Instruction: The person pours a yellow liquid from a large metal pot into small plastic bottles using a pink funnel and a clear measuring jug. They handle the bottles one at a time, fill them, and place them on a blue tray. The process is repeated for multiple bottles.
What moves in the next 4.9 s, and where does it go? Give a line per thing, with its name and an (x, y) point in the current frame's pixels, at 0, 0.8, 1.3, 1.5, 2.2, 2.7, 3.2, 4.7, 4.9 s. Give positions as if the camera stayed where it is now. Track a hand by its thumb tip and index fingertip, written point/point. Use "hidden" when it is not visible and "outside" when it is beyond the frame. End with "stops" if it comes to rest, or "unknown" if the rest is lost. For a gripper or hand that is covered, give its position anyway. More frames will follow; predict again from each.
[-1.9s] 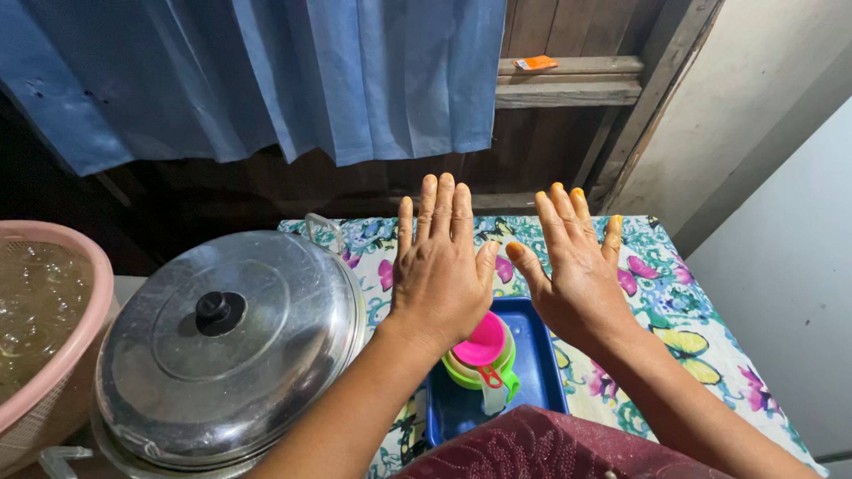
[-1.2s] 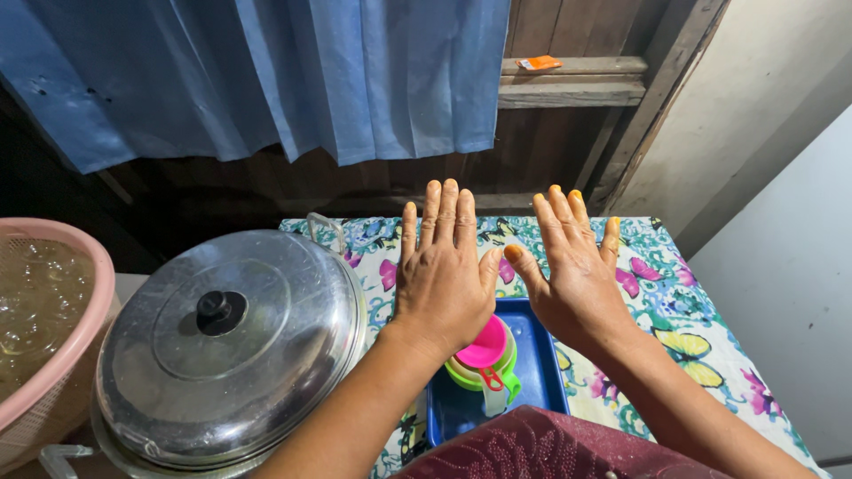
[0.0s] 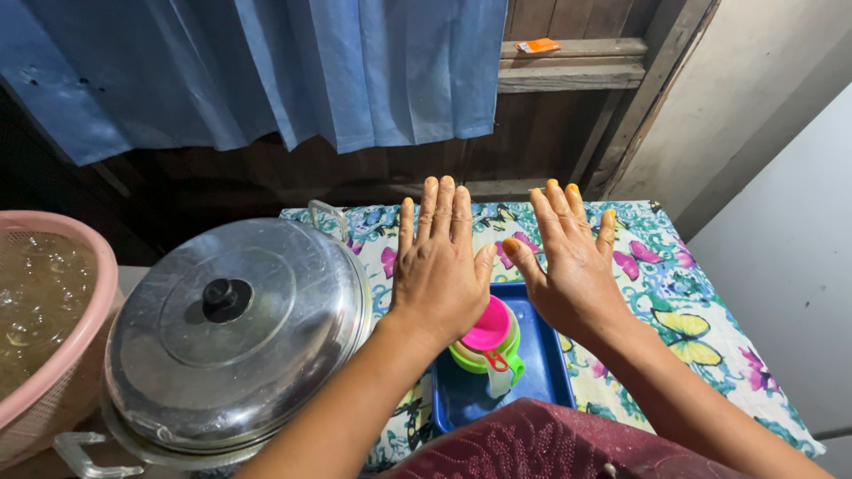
pink funnel: (487, 326) (487, 326) (483, 332) (498, 319) (603, 268) (596, 242) (576, 235) (523, 349) (523, 349)
clear measuring jug: (485, 355) (485, 355) (485, 355) (496, 345) (583, 257) (631, 269) (584, 268) (529, 281) (526, 280)
small red strainer: (495, 361) (495, 361) (495, 361) (513, 356) (605, 287) (620, 269) (616, 261) (537, 387) (537, 387)
left hand: (490, 250)/(458, 187) (478, 284)/(456, 251) (455, 340)/(450, 331) (466, 321)/(457, 314) (555, 265)/(502, 245) (553, 249)/(554, 252) (533, 256)/(495, 254) (497, 301)/(483, 292) (472, 306)/(459, 296)
right hand: (508, 248)/(539, 194) (507, 260)/(517, 239) (499, 323)/(501, 311) (518, 306)/(516, 304) (617, 249)/(614, 239) (606, 268)/(588, 231) (579, 273)/(557, 248) (542, 279)/(529, 273) (545, 292)/(539, 294)

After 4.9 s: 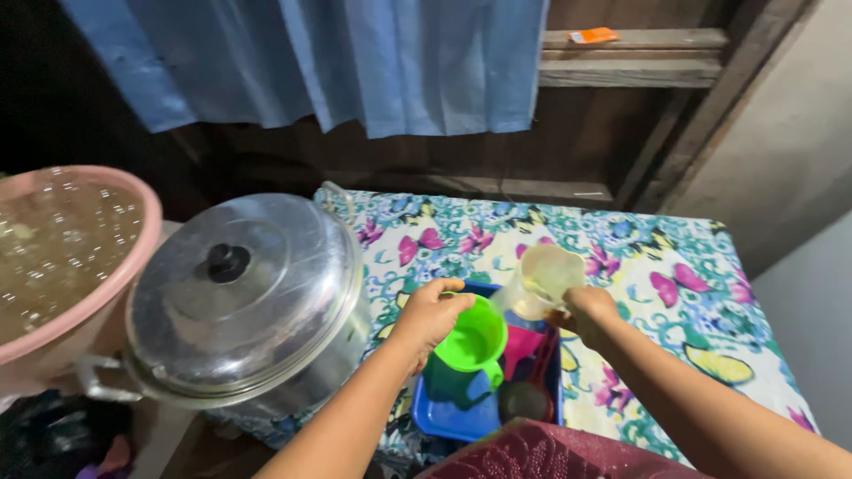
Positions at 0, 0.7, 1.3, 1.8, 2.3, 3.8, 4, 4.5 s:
metal pot lid with black knob: (240, 285) (268, 294) (293, 291) (203, 115) (172, 109) outside outside outside
clear measuring jug: (541, 281) (528, 295) stops
left hand: (471, 298)/(464, 286) (279, 259)/(266, 247) (285, 245)/(280, 235) (11, 79)/outside (102, 142)/(145, 140) outside outside outside
right hand: (566, 297)/(561, 298) (462, 250)/(473, 231) (286, 267)/(278, 238) (293, 102)/(300, 97) (334, 117)/(332, 124) outside outside (13, 420)/(40, 396)

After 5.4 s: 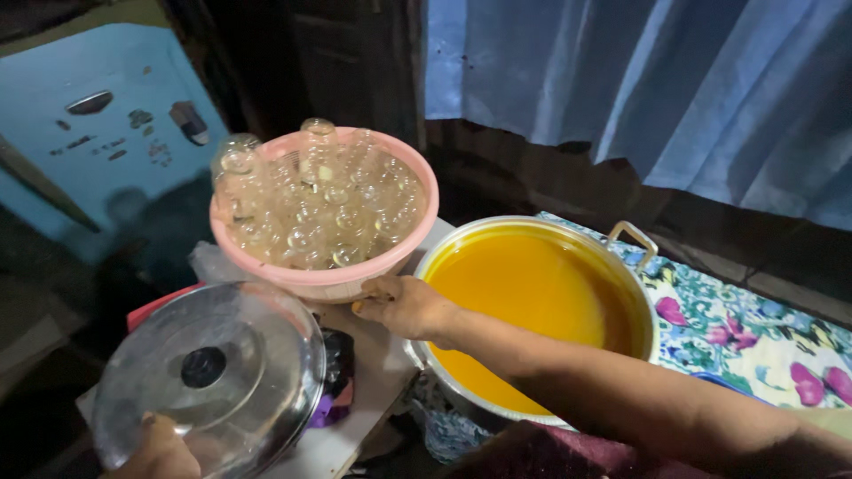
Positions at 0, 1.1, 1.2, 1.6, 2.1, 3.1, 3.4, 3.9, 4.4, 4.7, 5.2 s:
metal pot lid with black knob: (209, 382) (237, 349) (237, 349) (237, 349) (237, 349) (237, 349) (237, 349) (237, 349) hidden hidden hidden
clear measuring jug: (825, 423) (825, 423) (825, 423) (825, 423) (825, 423) (825, 423) (825, 423) (825, 423) (825, 423) (825, 423) (829, 444)
clear plastic bottle with label: hidden hidden hidden hidden hidden hidden hidden hidden (364, 221) (372, 200) (663, 228)
left hand: (163, 409)/(159, 424) (488, 212)/(466, 157) (505, 211)/(484, 158) (542, 224)/(525, 171) (550, 247)/(531, 197) (605, 269)/(588, 218) (577, 270)/(568, 272) (405, 244)/(388, 213) (392, 240)/(374, 219) (377, 146)/(350, 138) (610, 261)/(620, 206)
right hand: (360, 312)/(361, 297) (491, 220)/(510, 171) (510, 222)/(531, 174) (551, 241)/(575, 195) (564, 250)/(594, 205) (615, 283)/(633, 236) (602, 285)/(598, 282) (557, 276)/(555, 256) (545, 263)/(544, 246) (546, 258)/(547, 243) (704, 186)/(668, 186)

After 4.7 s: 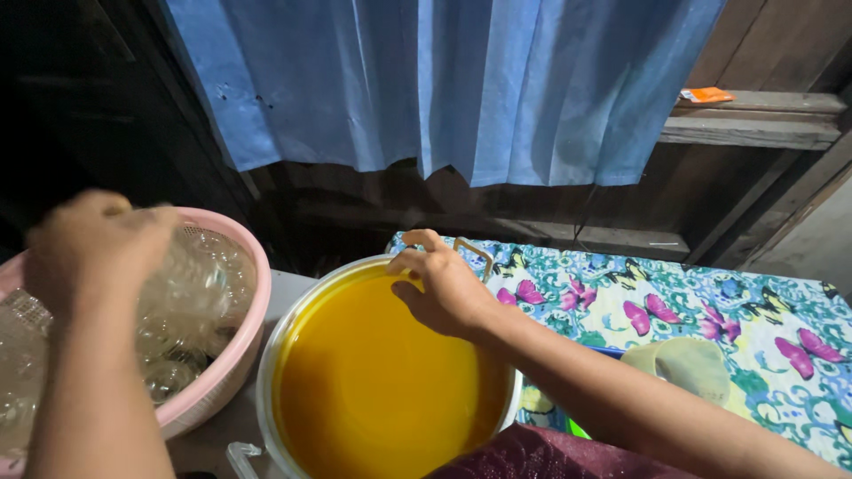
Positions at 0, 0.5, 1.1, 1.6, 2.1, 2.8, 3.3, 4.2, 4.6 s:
pink funnel: hidden hidden (671, 431) (671, 431) (671, 431) (671, 431) (679, 324) (605, 290) (585, 292)
clear measuring jug: (680, 370) (681, 377) (682, 386) (707, 374) (719, 328) (699, 327) (772, 347) stops
green plastic jug: (578, 428) (578, 428) (578, 428) (578, 428) (578, 428) (578, 428) (578, 428) (578, 428) (605, 421)
clear plastic bottle with label: (180, 279) (483, 230) (580, 322) (581, 359) (590, 361) (591, 367) (604, 375) (579, 363) (567, 371)
left hand: (161, 216)/(121, 214) (440, 283)/(441, 218) (588, 310)/(553, 264) (587, 321)/(552, 289) (601, 326)/(566, 287) (611, 337)/(573, 297) (615, 323)/(586, 301) (609, 344)/(593, 311) (594, 343)/(583, 327)
right hand: (394, 287)/(392, 269) (502, 183)/(480, 183) (629, 351)/(635, 345) (640, 367)/(650, 348) (684, 322)/(671, 315) (664, 362)/(650, 348) (692, 323)/(679, 325) (690, 306)/(670, 254) (622, 423)/(625, 401)

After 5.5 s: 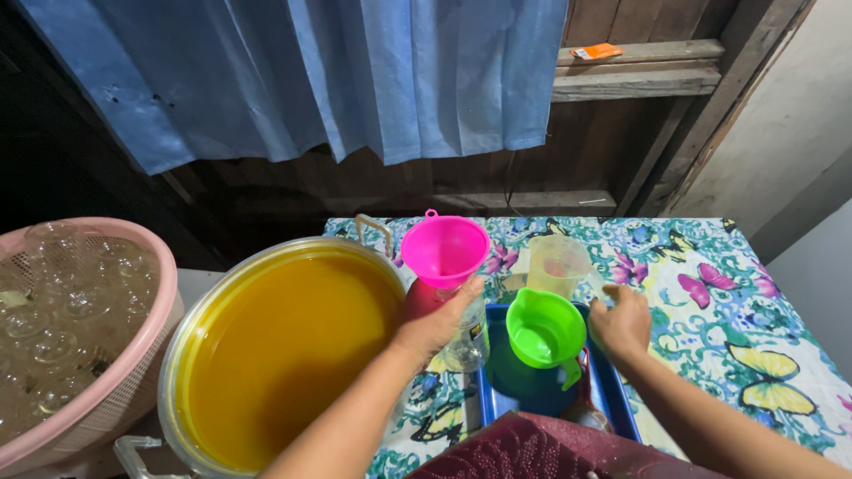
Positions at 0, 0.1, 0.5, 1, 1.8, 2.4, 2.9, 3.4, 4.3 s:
pink funnel: (445, 249) (444, 248) (424, 228) (410, 212) (442, 245) (437, 258) (435, 259) (422, 259) (430, 252)
green plastic jug: (545, 331) (545, 331) (545, 331) (545, 331) (545, 331) (539, 335) (644, 320) (637, 323) (637, 323)
small red strainer: (587, 407) (587, 407) (587, 407) (587, 407) (587, 407) (587, 407) (587, 407) (463, 393) (528, 326)
blue plastic tray: (552, 377) (552, 377) (552, 376) (550, 376) (511, 365) (497, 361) stops
clear plastic bottle with label: (461, 327) (461, 328) (452, 312) (445, 298) (463, 326) (453, 332) (452, 333) (446, 330) (453, 326)
left hand: (480, 283)/(475, 271) (480, 280)/(475, 268) (464, 263)/(461, 252) (453, 248)/(449, 237) (478, 277)/(473, 263) (470, 288)/(460, 272) (467, 288)/(458, 276) (455, 285)/(453, 278) (464, 282)/(460, 271)
right hand: (597, 303)/(611, 292) (588, 291)/(609, 277) (571, 285)/(586, 289) (566, 288)/(580, 280) (530, 414)/(527, 415) (556, 363)/(549, 364) (635, 346)/(638, 336) (501, 397)/(493, 387) (550, 355)/(552, 342)

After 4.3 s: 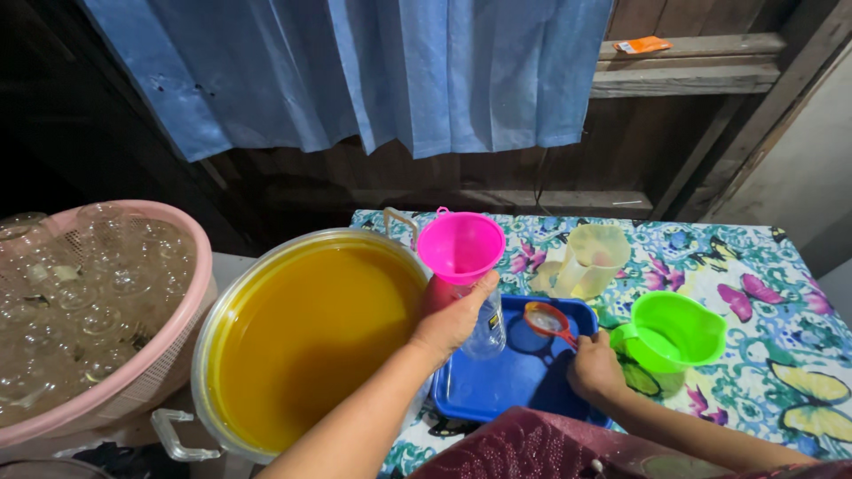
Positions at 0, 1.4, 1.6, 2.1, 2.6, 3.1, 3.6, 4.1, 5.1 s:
pink funnel: (461, 245) (417, 193) (386, 187) (267, 136) (204, 162) (229, 175) (232, 177) (230, 181) (493, 222)
clear measuring jug: (591, 261) (529, 184) (494, 171) (417, 186) (346, 254) (356, 294) (357, 317) (278, 203) (608, 218)
clear plastic bottle with label: (481, 319) (459, 272) (456, 264) (343, 223) (279, 248) (289, 258) (286, 262) (286, 264) (507, 311)
left hand: (494, 276)/(490, 265) (458, 226)/(457, 214) (437, 209)/(437, 213) (331, 171)/(323, 170) (265, 198)/(260, 196) (280, 208)/(279, 207) (280, 209)/(279, 209) (281, 212)/(281, 210) (527, 262)/(519, 238)
right hand: (577, 355)/(579, 342) (538, 204)/(546, 205) (512, 191)/(519, 195) (453, 217)/(469, 195) (401, 282)/(405, 273) (392, 331)/(392, 324) (392, 287)/(395, 286) (396, 159)/(399, 164) (706, 175)/(704, 177)

